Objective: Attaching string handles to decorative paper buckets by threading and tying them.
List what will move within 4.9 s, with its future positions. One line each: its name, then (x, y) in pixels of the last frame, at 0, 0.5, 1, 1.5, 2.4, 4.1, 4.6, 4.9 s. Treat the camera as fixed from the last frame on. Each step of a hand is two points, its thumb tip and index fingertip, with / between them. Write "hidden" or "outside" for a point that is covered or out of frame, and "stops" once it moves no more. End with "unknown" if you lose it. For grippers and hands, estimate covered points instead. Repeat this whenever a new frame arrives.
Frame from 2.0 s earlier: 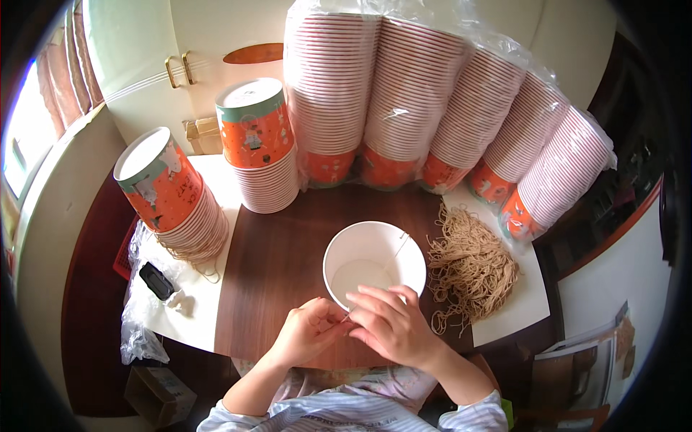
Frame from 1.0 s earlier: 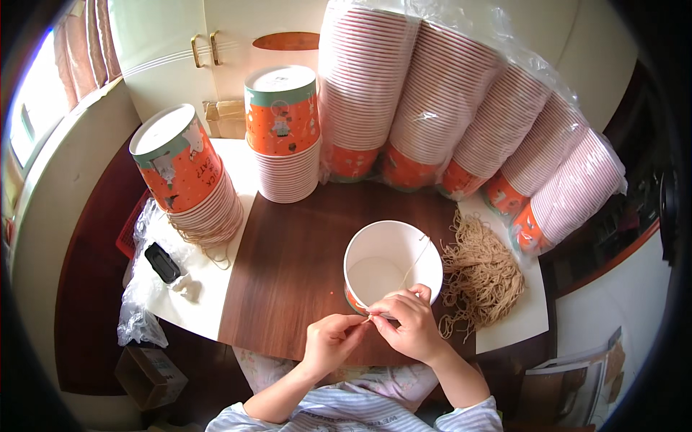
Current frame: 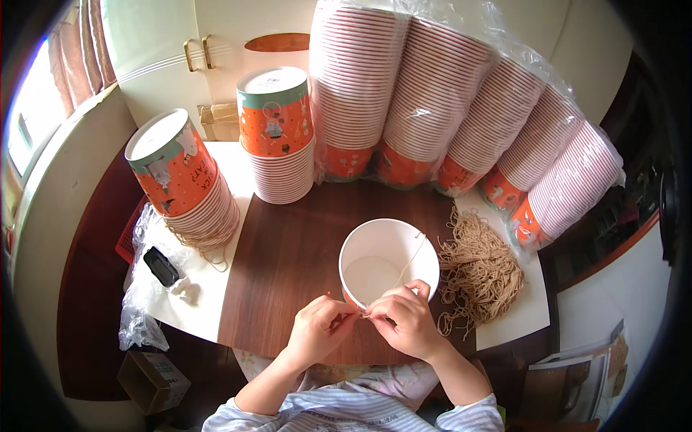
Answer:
orange paper bucket: (387, 264) (388, 265) (388, 265) (389, 266) (381, 269) (382, 275) (385, 277) (392, 280)
tan string handle: (409, 264) (411, 264) (412, 265) (413, 265) (403, 266) (390, 290) (394, 292) (400, 300)
left hand: (353, 316)/(353, 310) (353, 321)/(355, 321) (356, 323)/(363, 318) (358, 325)/(360, 317) (344, 319)/(343, 309) (346, 336)/(345, 330) (354, 335)/(353, 329) (351, 329)/(355, 329)
right hand: (373, 316)/(376, 316) (375, 318)/(377, 316) (365, 325)/(374, 320) (371, 322)/(381, 317) (372, 317)/(378, 314) (365, 339)/(364, 337) (365, 341)/(370, 344) (364, 344)/(369, 348)

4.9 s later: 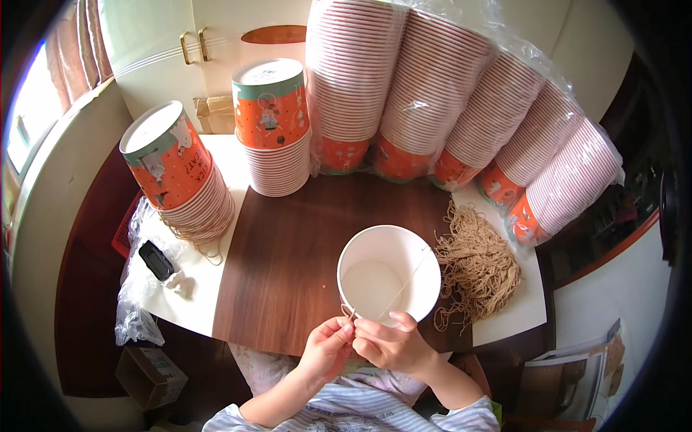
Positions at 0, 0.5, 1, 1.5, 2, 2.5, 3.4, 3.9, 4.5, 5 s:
orange paper bucket: (388, 274) (383, 258) (383, 257) (383, 258) (395, 261) (383, 263) (126, 91) (163, 87) (169, 113) (180, 115)
tan string handle: (396, 295) (412, 301) (410, 302) (404, 301) (401, 308) (406, 323) (264, 204) (200, 139) hidden hidden
left hand: (346, 324)/(350, 324) (346, 310)/(349, 312) (350, 316)/(351, 314) (350, 303)/(351, 303) (345, 286)/(348, 282) (338, 253)/(326, 254) (91, 135)/(100, 123) (130, 103)/(125, 102) (137, 119)/(142, 109) (140, 121)/(152, 112)
right hand: (359, 339)/(364, 343) (385, 335)/(385, 327) (360, 324)/(364, 323) (363, 333)/(364, 338) (365, 338)/(367, 339) (364, 355)/(359, 349) (201, 194)/(170, 165) (222, 176)/(202, 148) (221, 196)/(209, 173) (243, 158)/(227, 137)

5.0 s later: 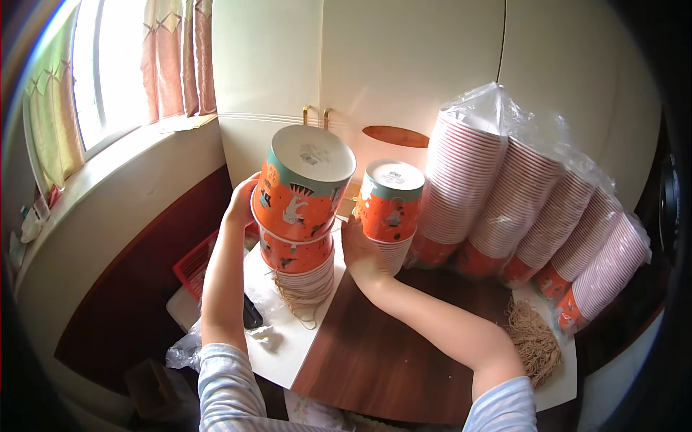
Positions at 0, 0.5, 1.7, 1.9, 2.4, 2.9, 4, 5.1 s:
orange paper bucket: (302, 186) (311, 191) (293, 215) (291, 218) (293, 222) (289, 222) (299, 221) (297, 220)
orange paper bucket: (390, 202) (390, 202) (390, 202) (390, 202) (390, 202) (390, 202) (390, 202) (392, 169)
left hand: (260, 177)/(273, 173) (302, 169)/(301, 130) (270, 205)/(269, 195) (269, 207)/(270, 197) (272, 213)/(275, 204) (246, 221)/(253, 213) (255, 246)/(273, 231) (318, 335)/(316, 331)
right hand: (362, 243)/(350, 222) (343, 266)/(343, 258) (301, 278)/(306, 273) (302, 279)/(306, 278) (322, 277)/(325, 270) (316, 271)/(318, 263) (321, 272)/(317, 264) (408, 162)/(408, 159)

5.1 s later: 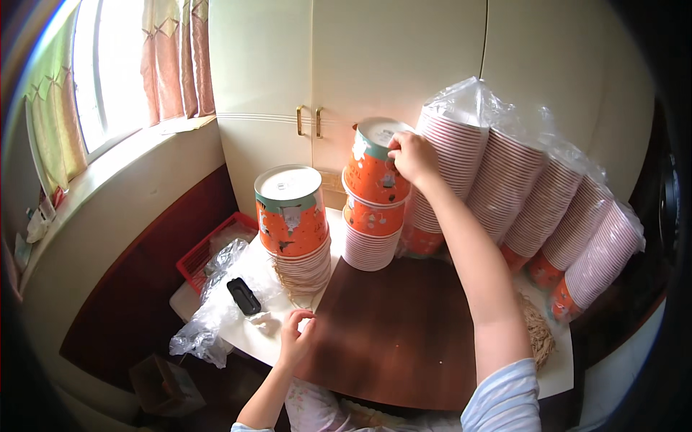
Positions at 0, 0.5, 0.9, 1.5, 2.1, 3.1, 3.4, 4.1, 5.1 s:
orange paper bucket: (378, 162) (387, 155) (395, 145) (480, 165) (422, 348) (436, 348) (441, 357) (443, 364) (446, 365)
orange paper bucket: hidden hidden (384, 193) (365, 159) (382, 183) (379, 196) stops
tan string handle: hidden hidden hidden hidden hidden (486, 335) (534, 294) (474, 340) (473, 341)
left hand: (313, 320)/(311, 316) (354, 197)/(362, 193) (355, 184)/(361, 183) (336, 195)/(345, 193) (348, 206)/(356, 208) (397, 348)/(398, 326) (402, 368)/(400, 340) (409, 374)/(406, 348) (407, 347)/(416, 335)
right hand: (393, 155)/(393, 152) (407, 144)/(407, 140) (417, 130)/(415, 127) (545, 187)/(538, 180) (471, 353)/(463, 350) (485, 340)/(485, 340) (547, 286)/(543, 286) (422, 340)/(421, 340) (421, 340)/(419, 339)

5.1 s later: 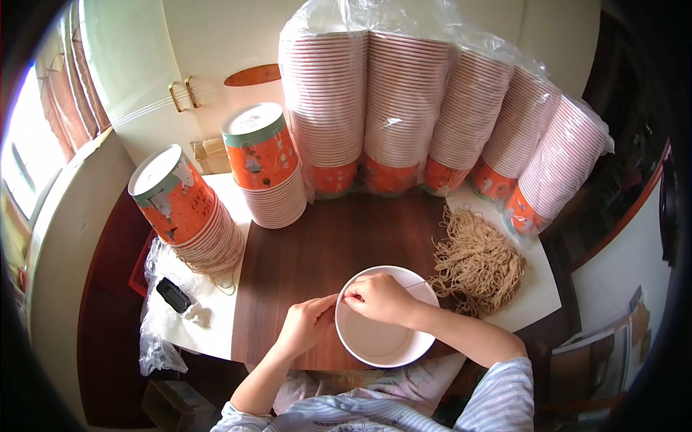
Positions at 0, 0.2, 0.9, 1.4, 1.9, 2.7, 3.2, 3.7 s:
orange paper bucket: (385, 321) (384, 321) (366, 316) (366, 316) (383, 296) stops
tan string handle: (413, 285) (412, 285) (338, 301) (332, 304) (348, 303) (341, 286) stops
left hand: (334, 307)/(341, 293) (330, 307)/(335, 299) (234, 311)/(240, 318) (304, 294)/(308, 290) (326, 295)/(332, 288) (342, 297)/(346, 295) (334, 295)/(334, 291) (334, 295)/(331, 287)
right hand: (347, 297)/(347, 296) (344, 302)/(343, 298) (385, 292)/(384, 278) (349, 319)/(341, 293) (364, 296)/(361, 290) (357, 292)/(343, 288) (345, 296)/(342, 289) (351, 286)/(353, 283)

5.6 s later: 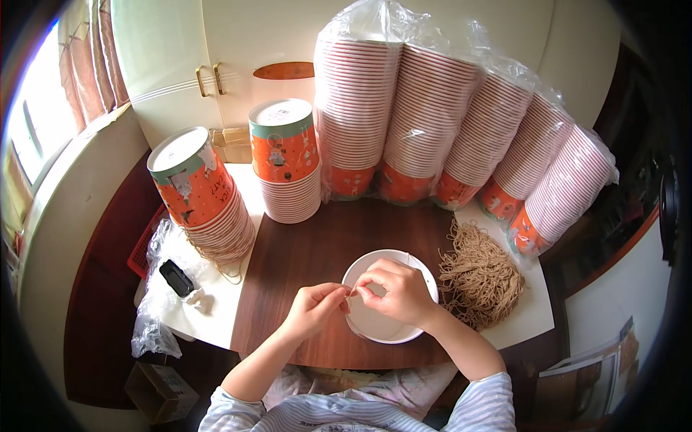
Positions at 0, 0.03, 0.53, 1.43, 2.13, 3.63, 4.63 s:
tan string handle: (353, 291) (352, 292) (350, 289) (351, 294) (355, 290) (399, 279) (352, 299)
left hand: (342, 290)/(351, 294) (340, 289)/(351, 293) (348, 300)/(355, 296) (343, 298)/(344, 295) (353, 301)/(357, 300) (341, 293)/(334, 290) (337, 303)/(339, 297)
right hand: (364, 289)/(365, 287) (364, 289)/(365, 287) (359, 300)/(359, 298) (361, 295)/(362, 293) (364, 297)/(364, 294) (344, 309)/(342, 287) (350, 304)/(350, 290)

